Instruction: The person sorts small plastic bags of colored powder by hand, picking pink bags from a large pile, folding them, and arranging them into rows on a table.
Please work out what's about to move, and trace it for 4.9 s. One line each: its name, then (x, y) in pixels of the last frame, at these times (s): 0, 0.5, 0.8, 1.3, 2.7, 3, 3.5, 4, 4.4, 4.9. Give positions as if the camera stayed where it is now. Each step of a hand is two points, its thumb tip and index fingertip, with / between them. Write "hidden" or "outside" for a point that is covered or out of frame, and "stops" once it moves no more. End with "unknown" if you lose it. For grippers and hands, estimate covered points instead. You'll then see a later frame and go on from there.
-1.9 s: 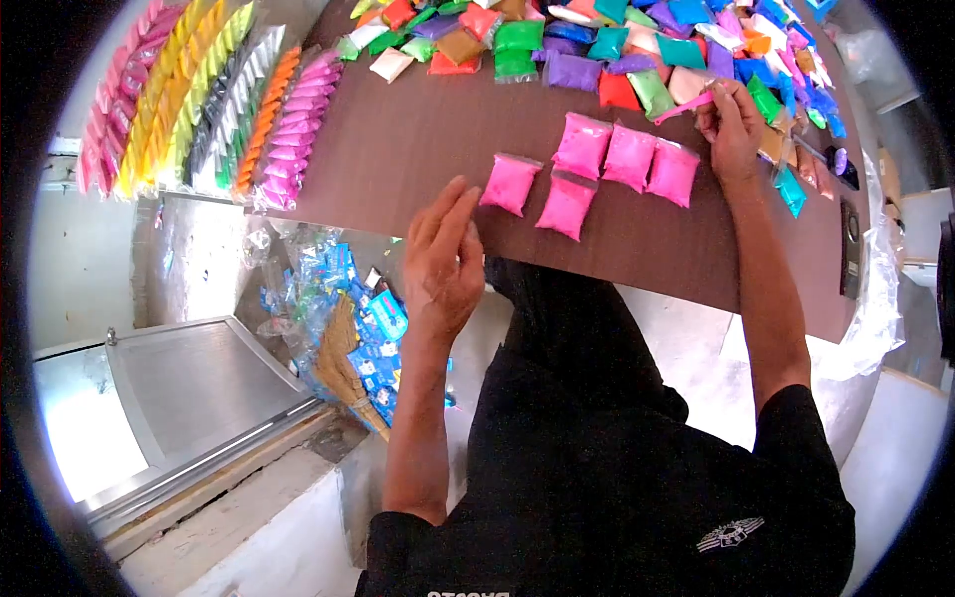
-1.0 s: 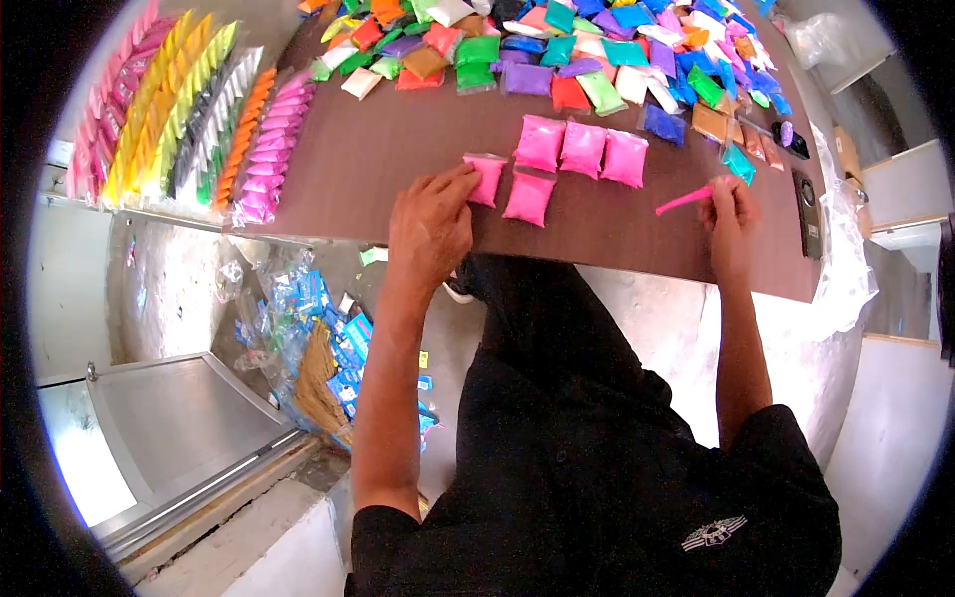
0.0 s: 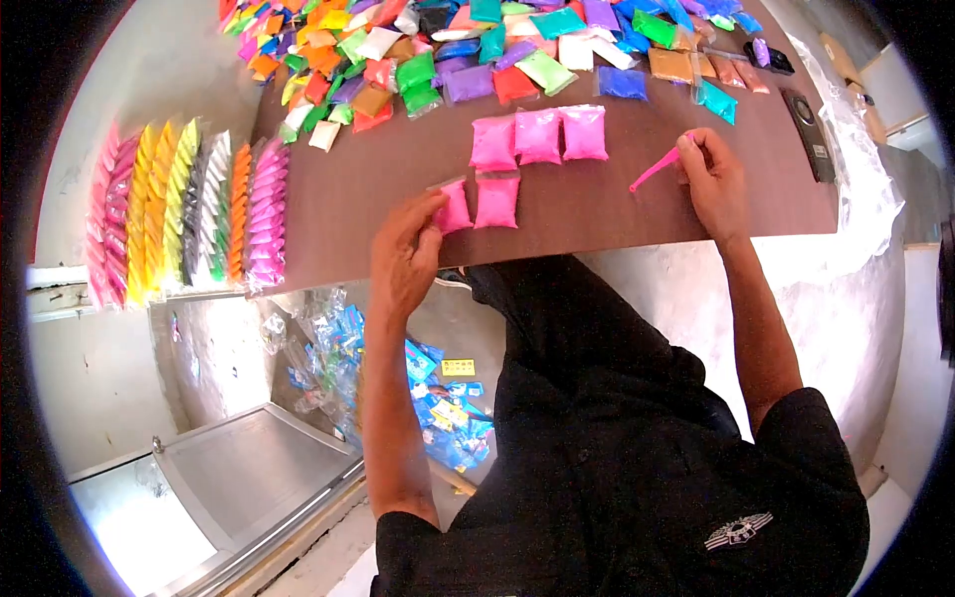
pink powder bag: (452, 206) (447, 205) (450, 206) (427, 205) (561, 329) (566, 328) (559, 343) (562, 342) (563, 339) (569, 326)
left hand: (432, 233)/(443, 201) (453, 228)/(443, 198) (445, 227)/(441, 203) (425, 217)/(418, 193) (573, 323)/(569, 313) (566, 324)/(567, 314) (553, 327)/(560, 323) (554, 315)/(556, 310) (552, 318)/(555, 318) (560, 324)/(562, 323)
right hand: (683, 139)/(680, 151) (679, 140)/(678, 152) (680, 141)/(681, 152) (680, 139)/(680, 136) (582, 314)/(577, 317) (579, 319)/(575, 317) (567, 325)/(569, 322) (571, 318)/(572, 316) stops

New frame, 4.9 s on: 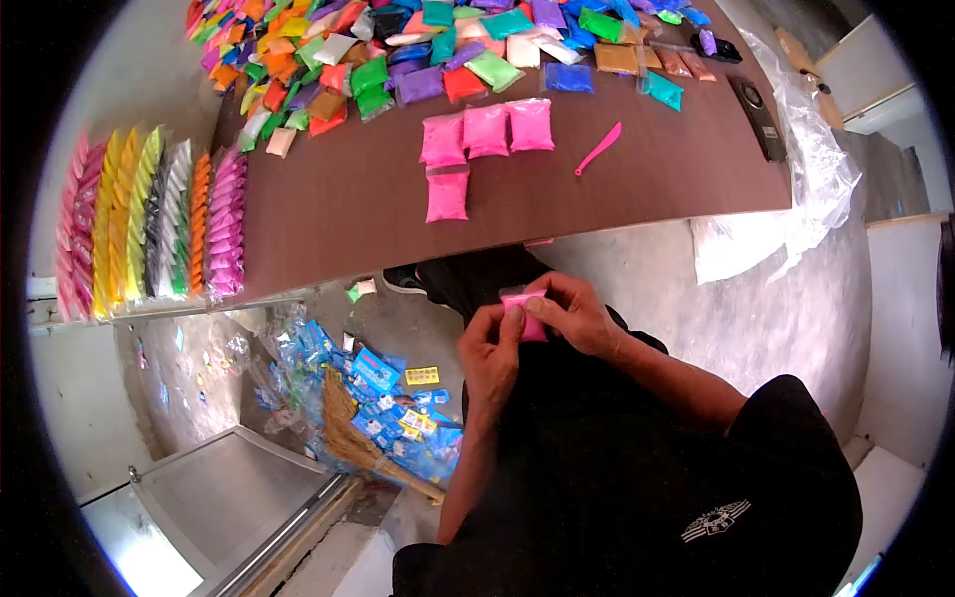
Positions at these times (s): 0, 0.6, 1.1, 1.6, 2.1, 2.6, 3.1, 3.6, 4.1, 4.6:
pink powder bag: (525, 313) (528, 305) (527, 313) (528, 320) (530, 325) (524, 313) (524, 298) (528, 302) (507, 331) (457, 357)
left hand: (517, 312)/(519, 311) (531, 312)/(527, 315) (517, 309)/(520, 315) (516, 310)/(517, 311) (518, 310)/(517, 312) (529, 316)/(526, 312) (525, 313)/(523, 312) (530, 317)/(525, 313) (500, 335)/(499, 337) (450, 357)/(452, 353)
right hand: (532, 304)/(528, 303) (537, 296)/(532, 300) (534, 303)/(527, 303) (530, 308)/(524, 304) (529, 310)/(525, 307) (536, 299)/(530, 300) (537, 298)/(531, 296) (536, 302)/(532, 301) (515, 321)/(506, 320) (463, 338)/(457, 339)

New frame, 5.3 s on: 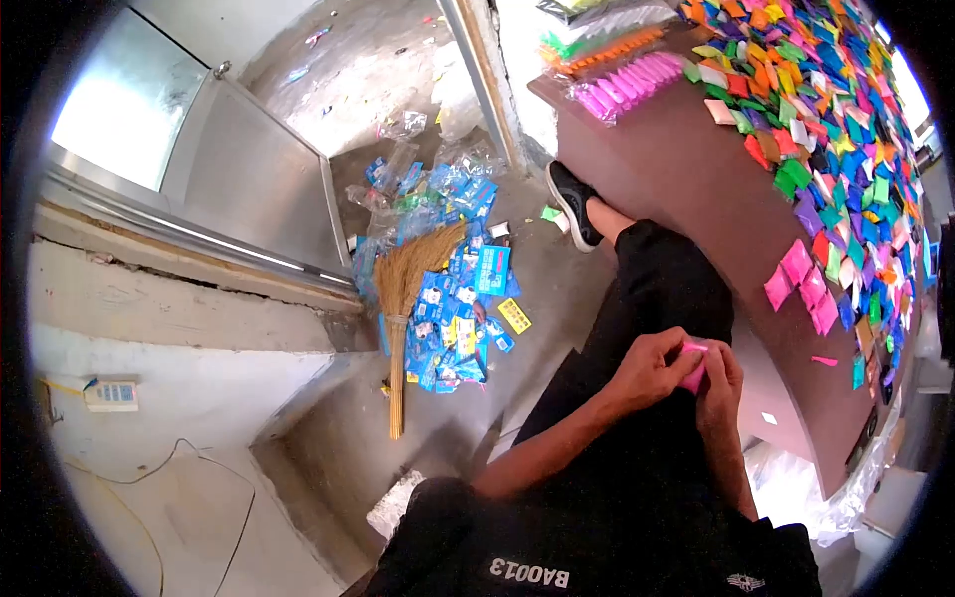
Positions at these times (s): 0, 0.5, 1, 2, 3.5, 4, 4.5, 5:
pink powder bag: (692, 366) (706, 365) (727, 364) (748, 387) (775, 448) (764, 424) (771, 428) (754, 425)
left hand: (698, 357)/(689, 356) (707, 363)/(704, 359) (730, 362)/(714, 367) (754, 401)/(747, 390) (785, 435)/(776, 437) (764, 426)/(759, 421) (766, 425)/(771, 409) (762, 418)/(757, 419)
right hand: (712, 347)/(699, 346) (723, 353)/(713, 355) (744, 356)/(733, 359) (753, 387)/(748, 383) (786, 445)/(780, 440) (771, 432)/(771, 424) (777, 429)/(776, 417) (765, 424)/(759, 417)

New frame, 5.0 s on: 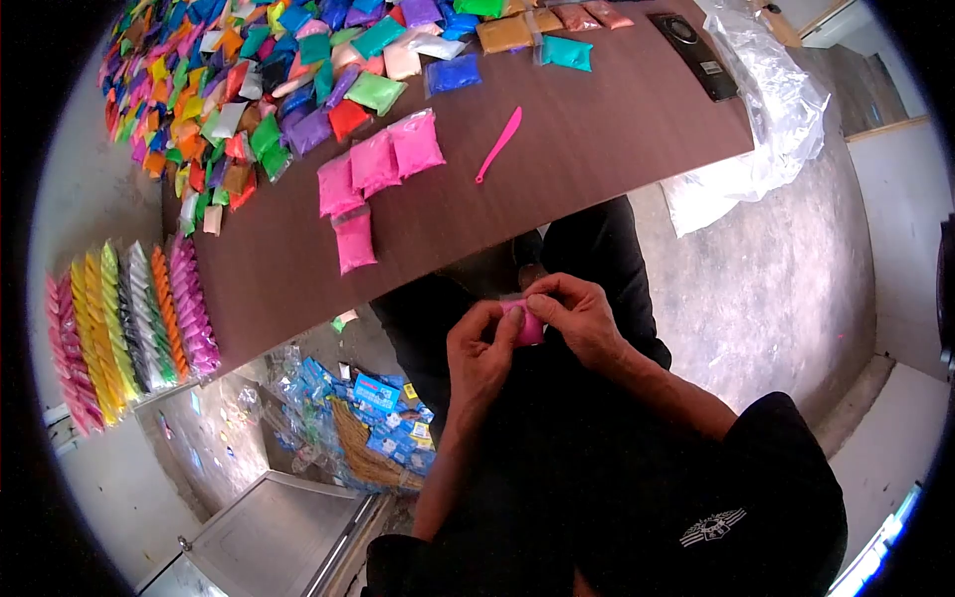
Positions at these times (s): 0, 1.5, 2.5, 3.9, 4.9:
right hand: (534, 300)/(526, 297) (528, 308)/(522, 302) (528, 304)/(522, 302) (529, 302)/(519, 299) (517, 314)/(511, 310)

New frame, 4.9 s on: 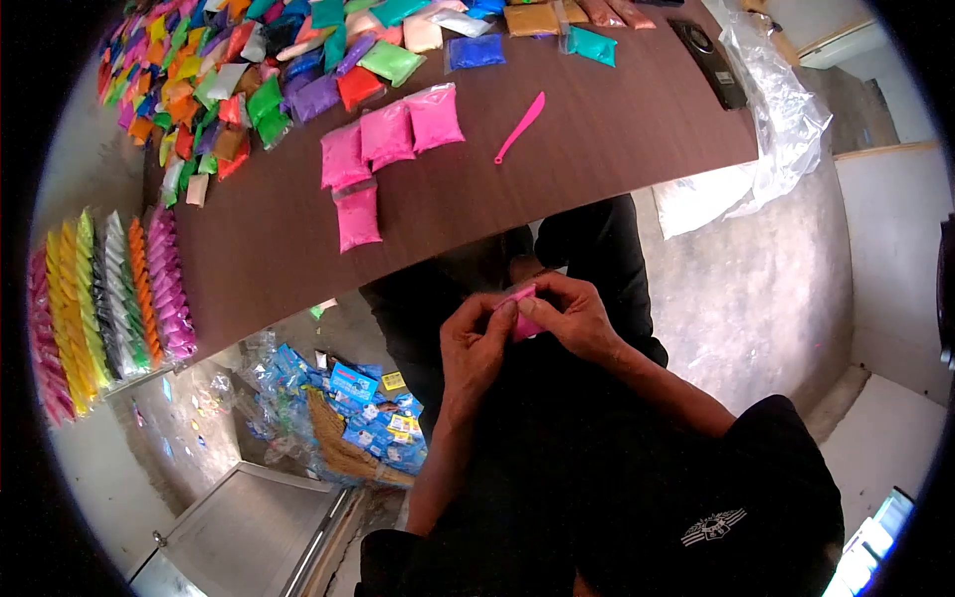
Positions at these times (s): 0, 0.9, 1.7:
pink powder bag: (522, 313) (508, 299) (593, 282)
left hand: (511, 305)/(513, 305) (505, 292)/(510, 289) (586, 284)/(584, 276)
right hand: (528, 303)/(520, 299) (521, 286)/(517, 282) (610, 273)/(599, 265)

